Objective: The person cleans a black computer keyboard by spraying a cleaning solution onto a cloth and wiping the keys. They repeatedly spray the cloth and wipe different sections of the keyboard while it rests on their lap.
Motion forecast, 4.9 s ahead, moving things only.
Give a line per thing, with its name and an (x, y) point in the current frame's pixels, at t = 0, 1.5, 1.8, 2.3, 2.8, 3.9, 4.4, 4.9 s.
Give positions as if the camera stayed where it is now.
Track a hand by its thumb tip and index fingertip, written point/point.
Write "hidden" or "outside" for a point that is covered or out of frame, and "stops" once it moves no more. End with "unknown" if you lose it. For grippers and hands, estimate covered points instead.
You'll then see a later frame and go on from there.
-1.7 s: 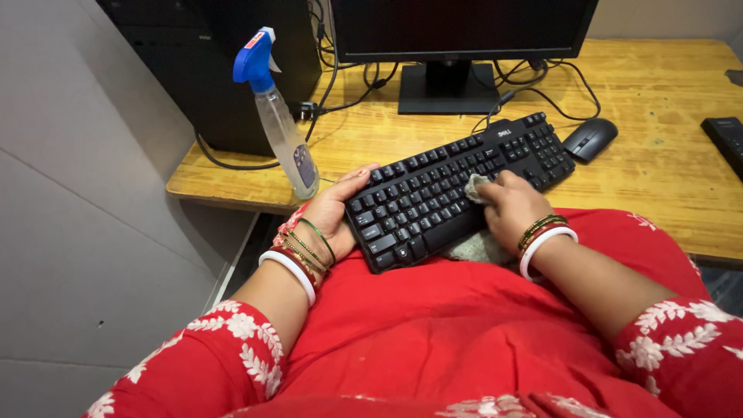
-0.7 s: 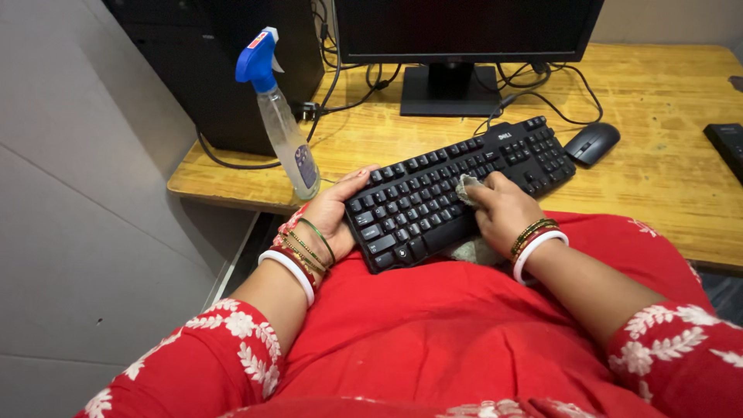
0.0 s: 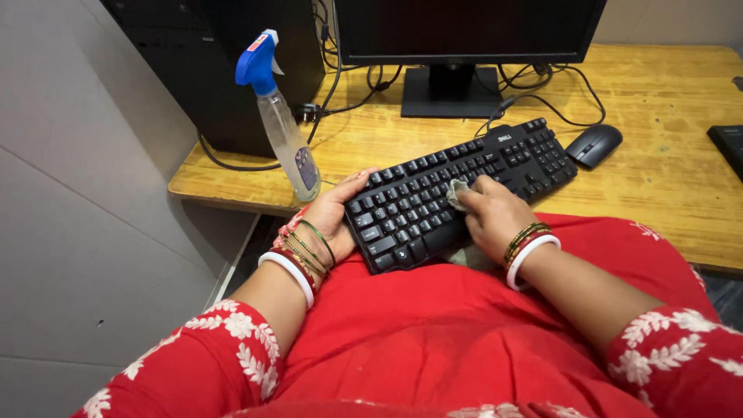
pale green cloth: (459, 196) (439, 202) (433, 201) (427, 206) (417, 215) (401, 221) (410, 218) (406, 212)
right hand: (471, 214)/(458, 197) (453, 221)/(438, 204) (448, 221)/(435, 200) (446, 224)/(428, 208) (437, 234)/(418, 216) (421, 242)/(401, 223) (428, 234)/(408, 220) (425, 231)/(404, 212)

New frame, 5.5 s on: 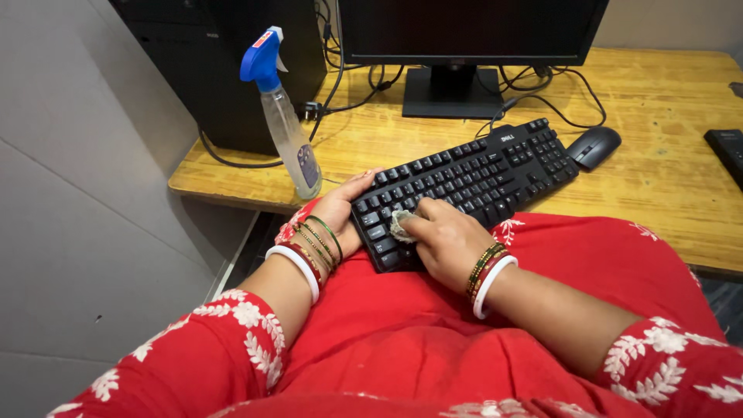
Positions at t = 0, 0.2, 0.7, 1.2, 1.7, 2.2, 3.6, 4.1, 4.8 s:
black computer keyboard: (464, 194) (466, 197) (463, 197) (460, 193) (459, 194) (460, 199) (463, 198) (461, 202) (459, 219)
pale green cloth: (402, 225) (396, 222) (400, 220) (389, 225) (400, 236) (398, 233) (399, 228) (482, 214) (479, 205)
left hand: (370, 174)/(384, 171) (372, 176)/(384, 171) (373, 175)/(384, 172) (371, 175)/(386, 171) (372, 176)/(385, 172) (372, 178)/(386, 173) (372, 175)/(384, 174) (353, 193)/(353, 189) (408, 168)/(399, 164)
right hand: (422, 241)/(399, 223) (419, 242)/(396, 222) (414, 241)/(401, 225) (406, 248)/(393, 234) (398, 239)/(387, 241) (406, 244)/(401, 235) (413, 240)/(399, 230) (490, 180)/(478, 178) (511, 157)/(475, 153)

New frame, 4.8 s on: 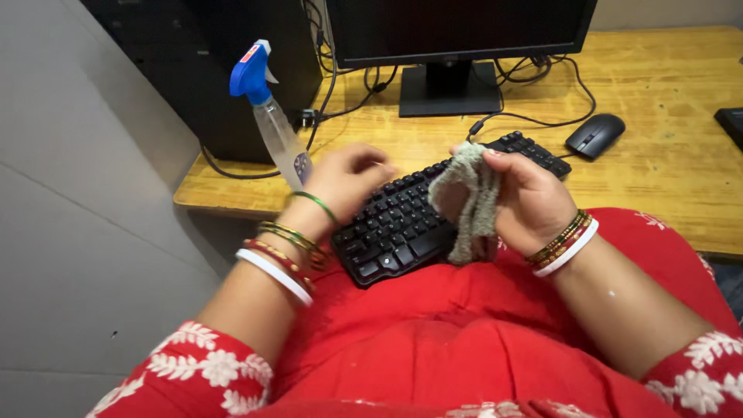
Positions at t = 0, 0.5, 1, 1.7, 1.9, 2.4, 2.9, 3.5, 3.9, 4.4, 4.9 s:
pale green cloth: (467, 202) (503, 190) (475, 230) (477, 201) (476, 206) (463, 209) (457, 208) (449, 220) (448, 226) (450, 235) (459, 233)
clear spray bottle with blue trigger: (276, 132) (276, 132) (276, 132) (276, 137) (274, 139) (293, 163) (346, 196) (354, 203) (355, 210) (355, 216) (296, 155)
left hand: (393, 170)/(385, 166) (468, 180)/(474, 175) (479, 160)/(484, 162) (287, 108)/(235, 101) (290, 113)/(265, 105) (339, 130)/(329, 115) (387, 206)/(418, 154) (385, 223)/(390, 191) (380, 221)/(393, 191) (374, 227)/(383, 194) (339, 139)/(331, 106)
right hand: (494, 152)/(458, 150) (559, 150)/(507, 132) (490, 183)/(470, 182) (506, 136)/(478, 130) (500, 140)/(490, 137) (470, 157)/(470, 143) (467, 164)/(452, 150) (464, 174)/(445, 163) (461, 182)/(443, 170) (454, 189)/(435, 181) (465, 186)/(437, 184)

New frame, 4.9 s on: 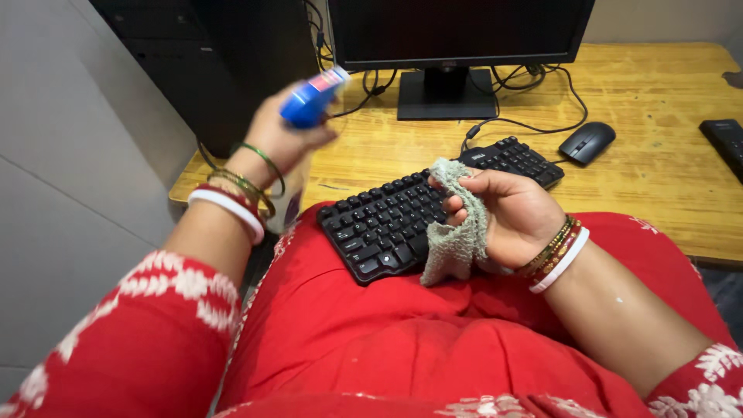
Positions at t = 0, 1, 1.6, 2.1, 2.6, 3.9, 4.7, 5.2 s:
black computer keyboard: (439, 210) (439, 210) (439, 210) (425, 198) (422, 194) (441, 184) (438, 195) (436, 195)
pale green cloth: (457, 229) (498, 246) (503, 244) (499, 245) (511, 229) (496, 242) stops
clear spray bottle with blue trigger: (297, 149) (281, 130) stops
left hand: (340, 135)/(333, 101) (297, 92)/(274, 84) (292, 153)/(244, 168) (357, 203)/(332, 204) (361, 203)/(344, 197) (363, 206)/(347, 196) (361, 208)/(354, 187) (361, 206)/(354, 187)
right hand: (464, 182)/(437, 180) (513, 176)/(505, 179) (521, 173)/(513, 185) (514, 179)/(505, 183) (513, 172)/(507, 162) (494, 179)/(491, 170) (486, 186)/(477, 178) (491, 180)/(483, 171)

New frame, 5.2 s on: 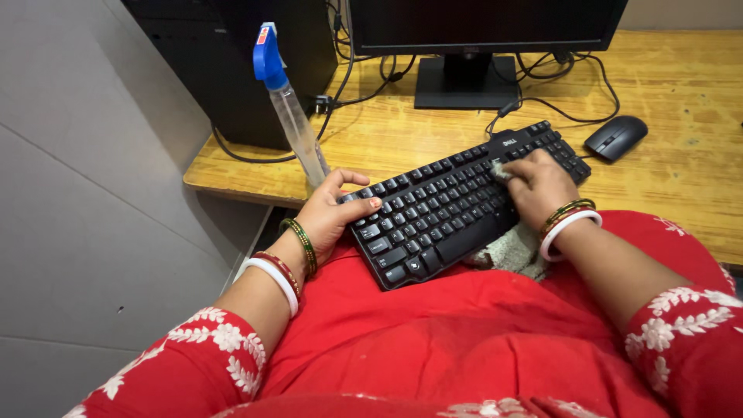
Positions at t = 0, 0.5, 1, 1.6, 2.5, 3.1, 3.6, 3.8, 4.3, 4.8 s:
pale green cloth: (512, 244) (514, 244) (508, 247) (505, 250) (500, 253) (498, 254) (498, 255) (495, 257) (495, 255) (481, 260)
right hand: (514, 179)/(505, 169) (515, 181)/(507, 171) (503, 180)/(497, 172) (501, 187)/(490, 181) (493, 189)/(484, 182) (492, 190)/(482, 180) (491, 189)/(479, 179) (480, 195)/(470, 187) (489, 197)/(478, 184) (470, 206)/(459, 190)

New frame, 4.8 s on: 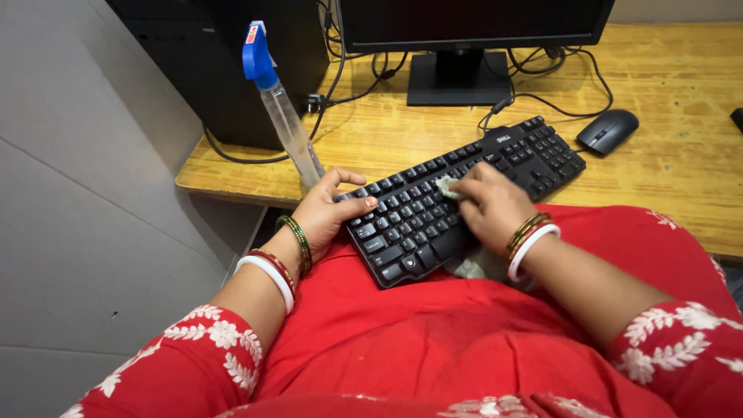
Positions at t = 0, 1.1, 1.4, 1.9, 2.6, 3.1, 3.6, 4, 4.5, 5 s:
pale green cloth: (475, 258) (430, 199) (433, 196) (418, 205) (410, 219) (399, 226) (387, 232) (356, 243) (386, 237) (384, 224)
right hand: (463, 204)/(452, 189) (449, 215)/(432, 199) (452, 209)/(438, 196) (436, 222)/(420, 205) (431, 229)/(414, 218) (418, 236)/(403, 227) (408, 243)/(390, 231) (388, 258)/(360, 244) (409, 248)/(396, 238) (411, 240)/(389, 226)

